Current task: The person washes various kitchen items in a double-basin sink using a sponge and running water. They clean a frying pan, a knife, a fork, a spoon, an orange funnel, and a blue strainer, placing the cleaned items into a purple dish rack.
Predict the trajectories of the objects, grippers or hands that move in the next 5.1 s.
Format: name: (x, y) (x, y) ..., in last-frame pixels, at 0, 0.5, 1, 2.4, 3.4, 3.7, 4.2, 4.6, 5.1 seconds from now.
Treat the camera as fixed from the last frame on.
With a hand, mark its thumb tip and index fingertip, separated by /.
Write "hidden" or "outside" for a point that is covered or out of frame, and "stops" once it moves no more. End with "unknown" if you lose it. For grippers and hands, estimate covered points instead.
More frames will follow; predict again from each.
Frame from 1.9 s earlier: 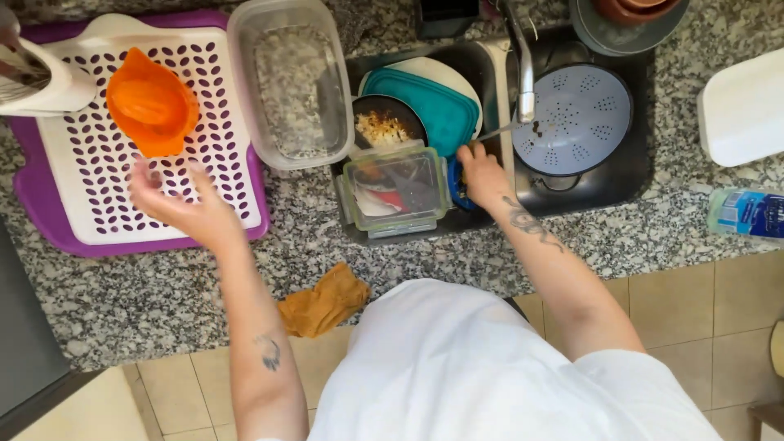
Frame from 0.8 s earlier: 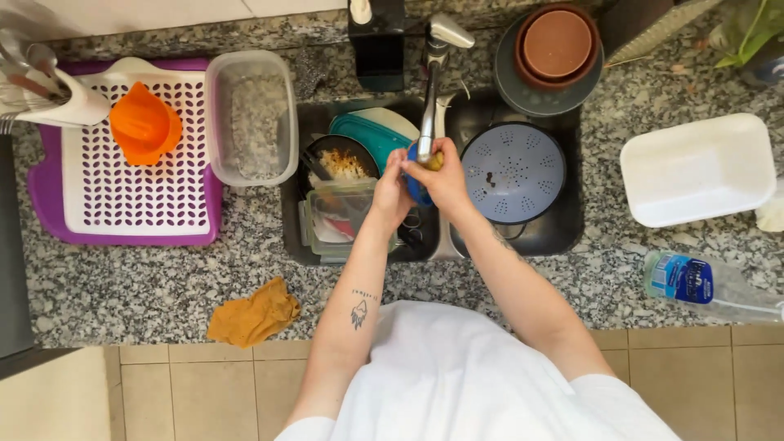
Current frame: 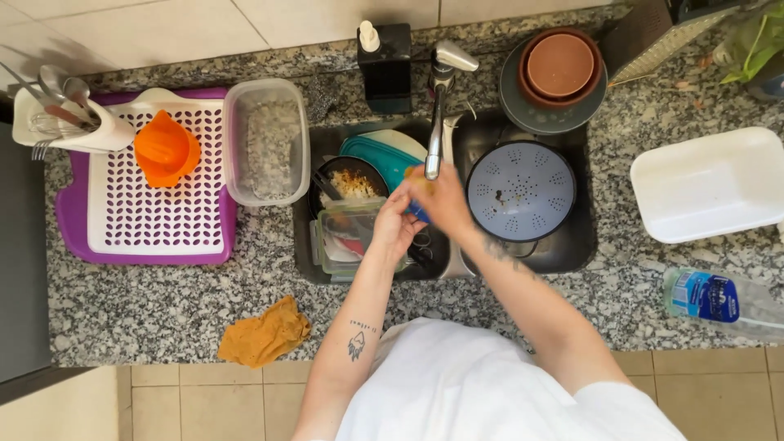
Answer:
blue ring-shaped strainer: (418, 208) (418, 208) (404, 197) (439, 204) (417, 200) (430, 197) (424, 199) (413, 187) (439, 162)
yellow sponge: (419, 181) hidden hidden (496, 204) stops
left hand: (410, 191)/(412, 183) (406, 192)/(410, 188) (367, 187)/(379, 190) (431, 190)/(433, 172) (403, 176)/(414, 176) (412, 181)/(422, 180) (412, 179)/(421, 180) (396, 170)/(405, 176) (407, 170)/(430, 190)
right hand: (397, 192)/(403, 180) (395, 169)/(405, 173) (440, 187)/(443, 184) (464, 181)/(459, 177) (409, 159)/(425, 128) (434, 155)/(441, 129) (424, 153)/(427, 132) (406, 163)/(410, 144) (469, 164)/(465, 171)

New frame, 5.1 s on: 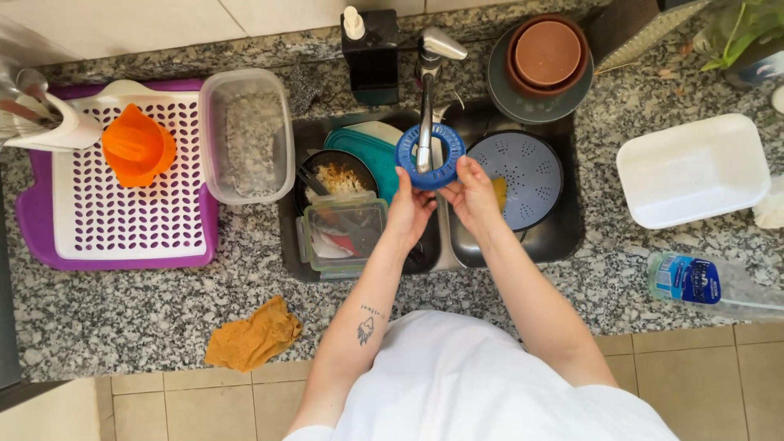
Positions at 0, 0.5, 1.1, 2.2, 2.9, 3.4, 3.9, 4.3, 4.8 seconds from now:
blue ring-shaped strainer: (430, 156) (429, 156) (408, 194) (417, 176) (407, 183) (407, 177) (394, 185) (426, 212) (397, 197)
left hand: (399, 164)/(422, 184) (412, 172)/(417, 172) (406, 141)/(407, 132) (380, 160)/(389, 146) (391, 173)/(395, 150) (399, 175)/(408, 157) (371, 173)/(373, 156) (402, 192)/(408, 184) (370, 177)/(375, 162)
right hand: (461, 157)/(457, 163) (458, 164)/(454, 168) (421, 192)/(417, 192) (402, 215)/(396, 204) (429, 169)/(420, 169) (420, 190)/(413, 177) (413, 180)/(413, 176) (459, 177)/(456, 175) (420, 181)/(414, 181)

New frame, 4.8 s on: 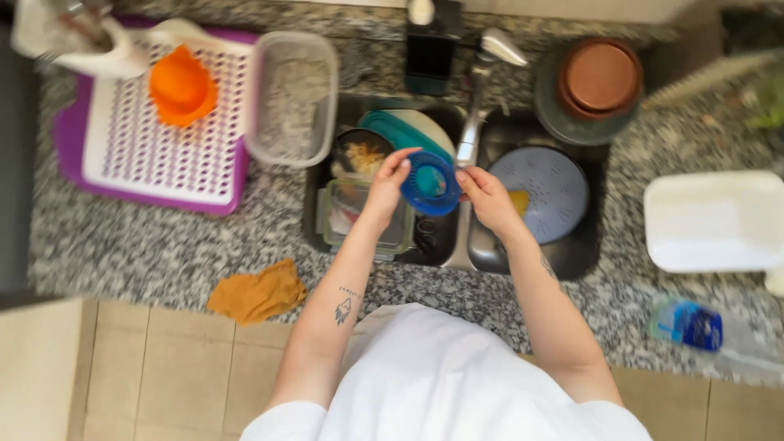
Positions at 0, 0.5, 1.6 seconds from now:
blue ring-shaped strainer: (431, 184) (358, 177) (157, 55)
small translucent teal disc: hidden (390, 207) (444, 160)
left hand: (408, 160)/(415, 147) (342, 177)/(333, 158) (342, 192)/(348, 180)
right hand: (458, 173)/(451, 171) (407, 215)/(401, 206) (452, 159)/(449, 148)

